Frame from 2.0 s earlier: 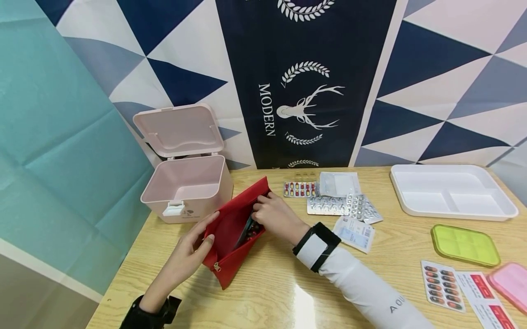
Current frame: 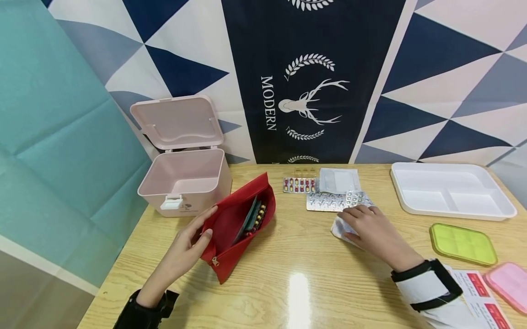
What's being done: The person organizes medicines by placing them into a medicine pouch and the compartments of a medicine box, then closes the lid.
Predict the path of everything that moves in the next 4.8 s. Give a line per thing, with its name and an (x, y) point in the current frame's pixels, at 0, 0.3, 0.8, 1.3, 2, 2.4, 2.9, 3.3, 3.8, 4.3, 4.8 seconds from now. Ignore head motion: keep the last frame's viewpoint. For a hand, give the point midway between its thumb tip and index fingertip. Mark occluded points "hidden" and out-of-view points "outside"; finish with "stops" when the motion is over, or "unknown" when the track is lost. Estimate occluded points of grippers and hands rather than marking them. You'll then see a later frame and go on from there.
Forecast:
white medicine sachet with blue print: (343, 229) (345, 229) (344, 225) (325, 219) (293, 207) (265, 217) (251, 227) stops
right hand: (349, 225) (354, 233) (358, 231) unknown

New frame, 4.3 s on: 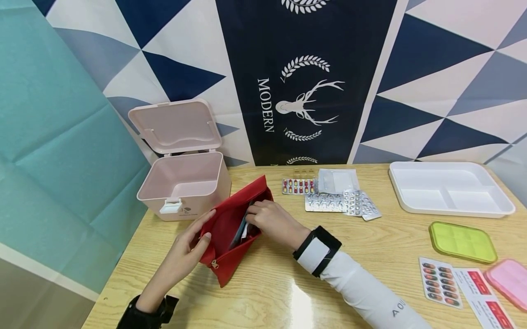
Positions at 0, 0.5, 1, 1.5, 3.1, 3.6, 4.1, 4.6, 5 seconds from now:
long silver blister pack: (324, 203) (324, 203) (324, 203) (324, 203) (319, 203) (304, 191) (266, 207) (239, 229) (237, 238)
right hand: (258, 222) (262, 221) (286, 206) (322, 203) (338, 205) (322, 196) (285, 202) (254, 217) (247, 227)

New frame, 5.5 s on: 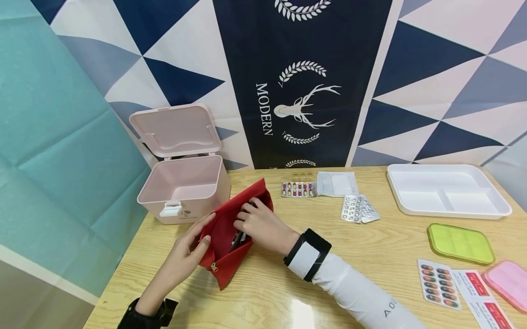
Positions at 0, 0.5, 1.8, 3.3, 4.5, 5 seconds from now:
long silver blister pack: (238, 239) (236, 234) (237, 225) stops
small silver blister pack: (351, 208) (351, 208) hidden (336, 211) (272, 211) (252, 227)
right hand: (248, 226) (250, 224) (348, 208) (355, 210) (292, 203) (266, 216)

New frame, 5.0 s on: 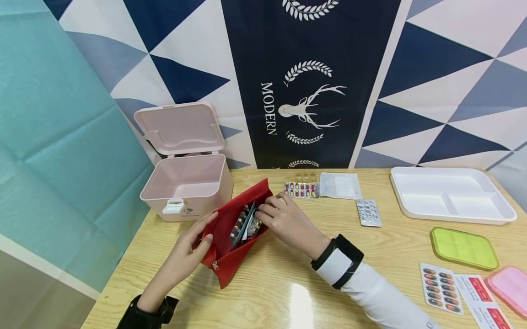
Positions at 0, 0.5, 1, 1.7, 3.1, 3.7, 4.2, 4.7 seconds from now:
small silver blister pack: (369, 213) (369, 213) (369, 213) (369, 213) (358, 206) hidden hidden (336, 204)
right hand: (269, 215) (267, 217) (272, 215) (293, 206) (369, 213) (373, 211) (373, 208) (353, 208)

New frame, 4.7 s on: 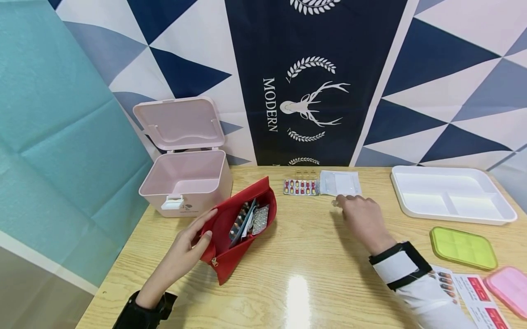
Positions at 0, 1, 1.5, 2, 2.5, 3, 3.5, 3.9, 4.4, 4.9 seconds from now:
small silver blister pack: (337, 203) (270, 208) (259, 221) (257, 222) (258, 220) (263, 217) stops
right hand: (353, 207) (281, 207) (268, 217) (269, 215) (273, 213) (291, 201) (309, 197) (312, 194) stops

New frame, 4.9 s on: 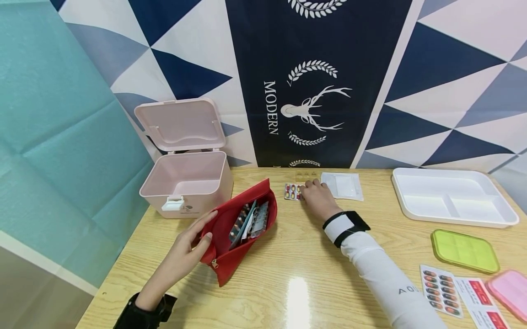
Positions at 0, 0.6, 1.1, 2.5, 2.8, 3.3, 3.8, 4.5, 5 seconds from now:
blister pack of red and yellow capsules: (296, 192) (295, 196) (297, 198) (300, 195) (293, 196) (266, 205) (239, 227) (227, 247) (222, 250)
right hand: (314, 197) (313, 200) (313, 200) (316, 191) (308, 191) (285, 200) (255, 216) (236, 238) (233, 245)

